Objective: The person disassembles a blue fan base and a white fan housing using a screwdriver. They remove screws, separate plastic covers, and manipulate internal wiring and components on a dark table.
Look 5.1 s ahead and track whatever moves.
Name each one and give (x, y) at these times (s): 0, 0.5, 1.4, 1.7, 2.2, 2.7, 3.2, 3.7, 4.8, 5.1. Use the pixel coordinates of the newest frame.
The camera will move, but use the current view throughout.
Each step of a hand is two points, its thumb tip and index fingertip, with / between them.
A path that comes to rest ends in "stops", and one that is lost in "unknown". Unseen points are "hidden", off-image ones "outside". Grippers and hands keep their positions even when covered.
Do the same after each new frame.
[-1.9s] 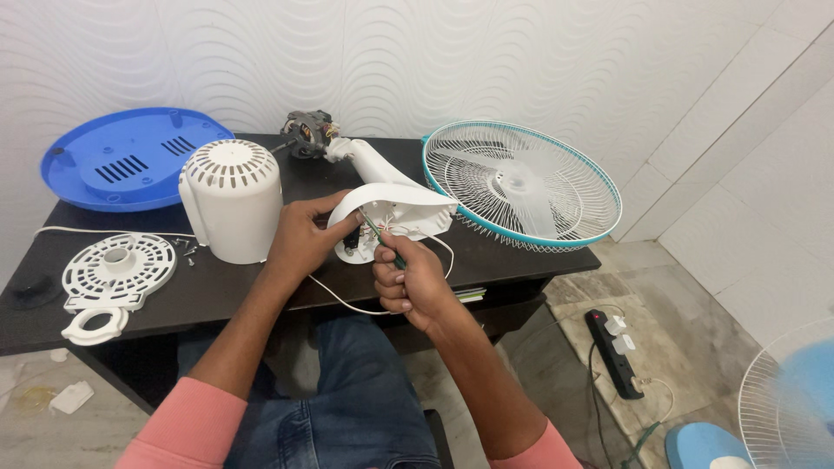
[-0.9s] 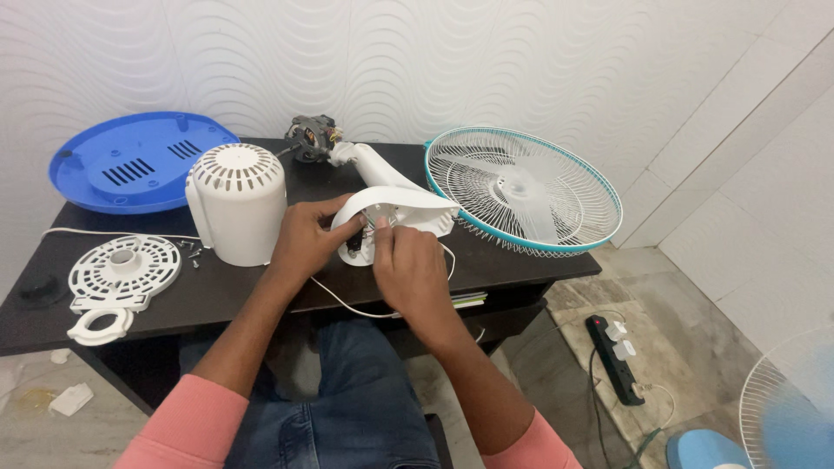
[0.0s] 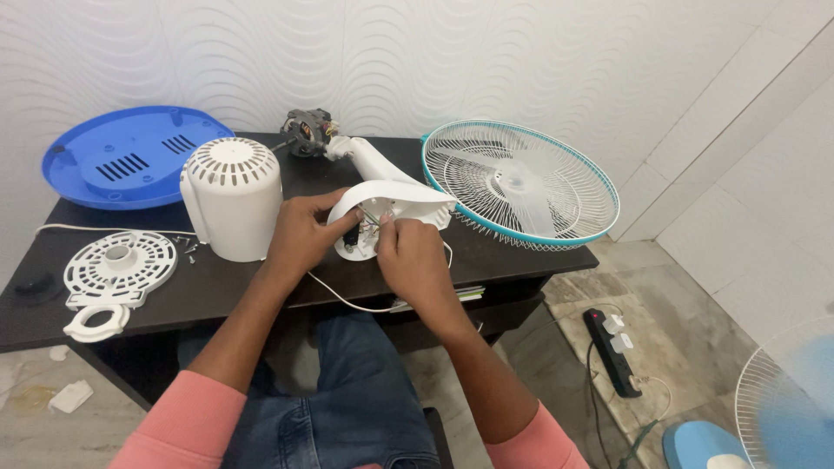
green-handled screwdriver: (375, 224) (378, 237) (379, 236) (383, 231) (382, 237) (390, 235) (393, 239) (380, 229) (379, 239) (378, 246)
left hand: (356, 215)/(355, 193) (357, 216)/(354, 192) (360, 216)/(354, 193) (360, 217)/(356, 192) (359, 218)/(354, 194) (359, 217)/(354, 193) (361, 217)/(355, 193) (360, 216)/(355, 191) (361, 228)/(362, 209) (360, 227)/(359, 217)
right hand: (381, 219)/(384, 243) (370, 235)/(373, 221) (372, 233)/(374, 229) (379, 227)/(383, 239) (374, 234)/(378, 224) (382, 227)/(387, 233) (381, 225)/(384, 228) (376, 237)/(370, 226) (374, 243)/(377, 228) (365, 247)/(372, 227)

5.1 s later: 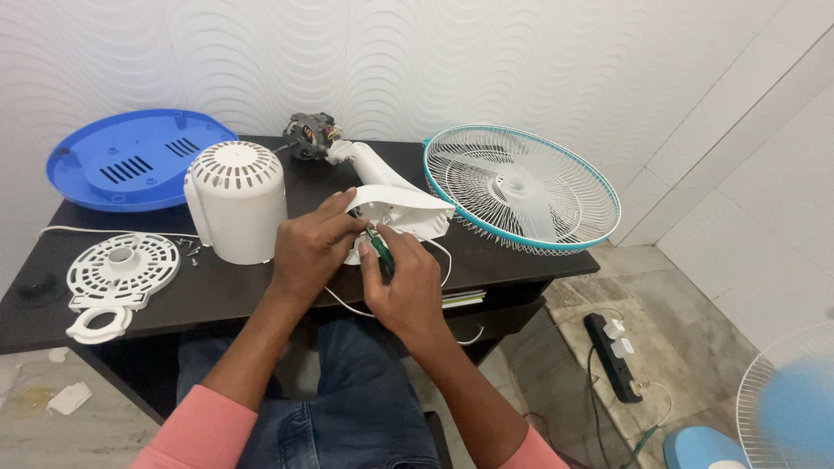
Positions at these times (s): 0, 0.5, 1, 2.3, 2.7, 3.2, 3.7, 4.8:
green-handled screwdriver: (379, 246) (380, 246) (388, 249) (391, 217) stops
left hand: (361, 228)/(360, 217) (349, 223)/(360, 201) (343, 227)/(354, 204) (340, 223)/(354, 204) (343, 221)/(355, 199) (363, 218)/(356, 204) (219, 259)/(216, 257) (280, 266)/(266, 244)
right hand: (367, 247)/(373, 227) (372, 243)/(376, 236) (381, 243)/(383, 236) (401, 220)/(401, 218) stops

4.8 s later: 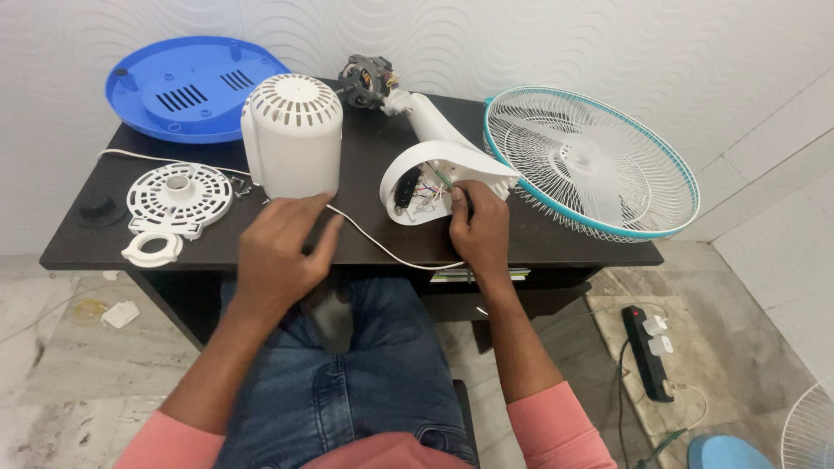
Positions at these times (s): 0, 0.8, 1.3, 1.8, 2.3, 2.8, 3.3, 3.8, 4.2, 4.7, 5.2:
green-handled screwdriver: (447, 182) (456, 203) (447, 220) (439, 227) (432, 226) (434, 227) (417, 230) stops
left hand: (334, 220)/(324, 194) (392, 219)/(394, 192) (393, 222)/(396, 196) (391, 221)/(396, 194) (390, 222)/(392, 200) (388, 224)/(393, 198) (387, 223)/(394, 194) (386, 220)/(392, 195) (386, 221)/(393, 193) (385, 220)/(393, 197) (392, 223)/(400, 201)
right hand: (456, 188)/(456, 188) (458, 206)/(456, 207) (443, 221)/(443, 217) (434, 228)/(434, 222) (431, 229)/(432, 222) (429, 232)/(429, 224) (416, 234)/(416, 229) (415, 237)/(415, 233) (413, 238)/(413, 231) (413, 225)/(411, 231) (409, 220)/(401, 236)

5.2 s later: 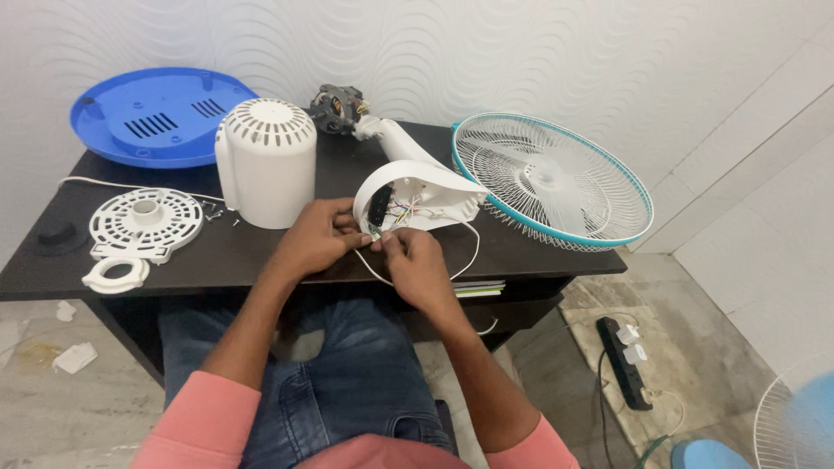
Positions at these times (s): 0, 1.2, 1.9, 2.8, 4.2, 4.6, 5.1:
right hand: (384, 230)/(377, 246) (392, 238)/(387, 252) (387, 247)/(389, 241) (387, 269)/(383, 231) (380, 250)/(383, 247) (393, 242)/(397, 249) (384, 245)/(378, 244)

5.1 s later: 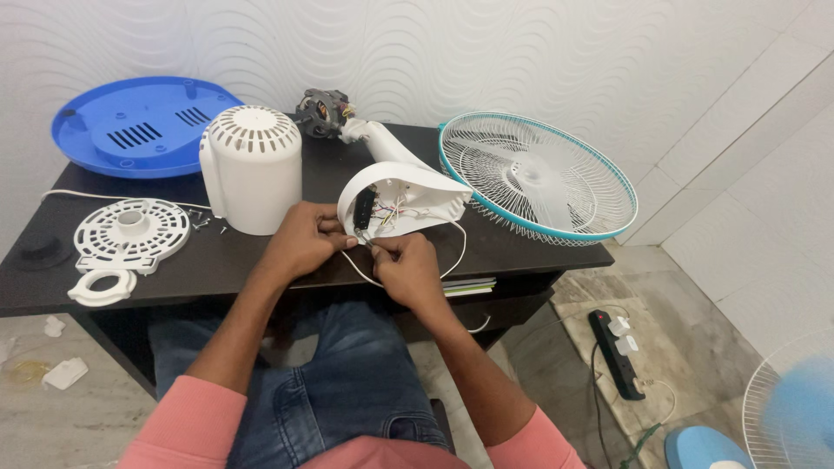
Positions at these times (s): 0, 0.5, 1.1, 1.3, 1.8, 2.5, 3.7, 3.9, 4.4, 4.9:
green-handled screwdriver: (383, 250) (381, 250) (378, 246) (376, 246) (370, 244) (382, 253) (372, 251) (367, 257) (378, 255) (378, 253)
left hand: (352, 240)/(358, 220) (353, 239)/(357, 216) (355, 240)/(358, 214) (355, 240)/(358, 215) (356, 240)/(360, 217) (365, 258)/(372, 239) (340, 242)/(368, 200) (343, 242)/(371, 200) (339, 227)/(344, 221) (338, 224)/(329, 213)
right hand: (374, 249)/(369, 249) (377, 255)/(373, 234) (383, 254)/(370, 243) (382, 254)/(369, 244) (376, 258)/(366, 242) (373, 250)/(377, 241) (372, 263)/(377, 255) (365, 265)/(374, 265) (377, 249)/(378, 261) (379, 246)/(378, 261)

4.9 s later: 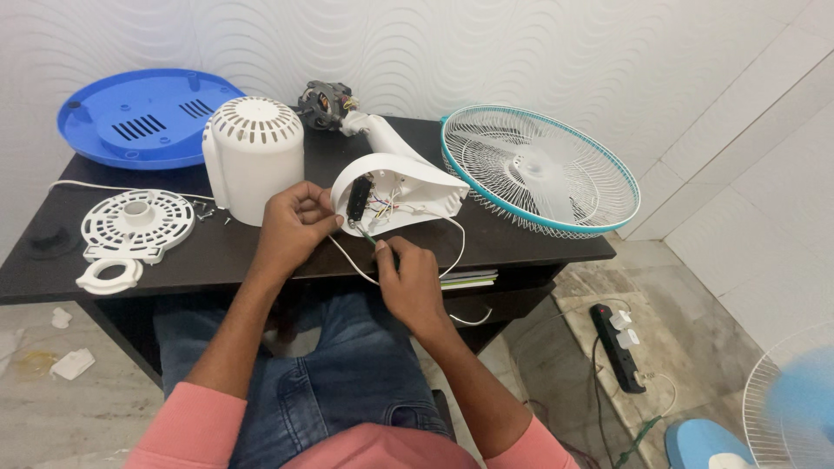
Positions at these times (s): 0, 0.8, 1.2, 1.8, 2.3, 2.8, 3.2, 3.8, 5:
left hand: (339, 219)/(330, 208) (342, 220)/(331, 209) (342, 221)/(331, 213) (342, 221)/(331, 213) (345, 223)/(334, 217) (345, 218)/(333, 194) (348, 224)/(343, 187) stops

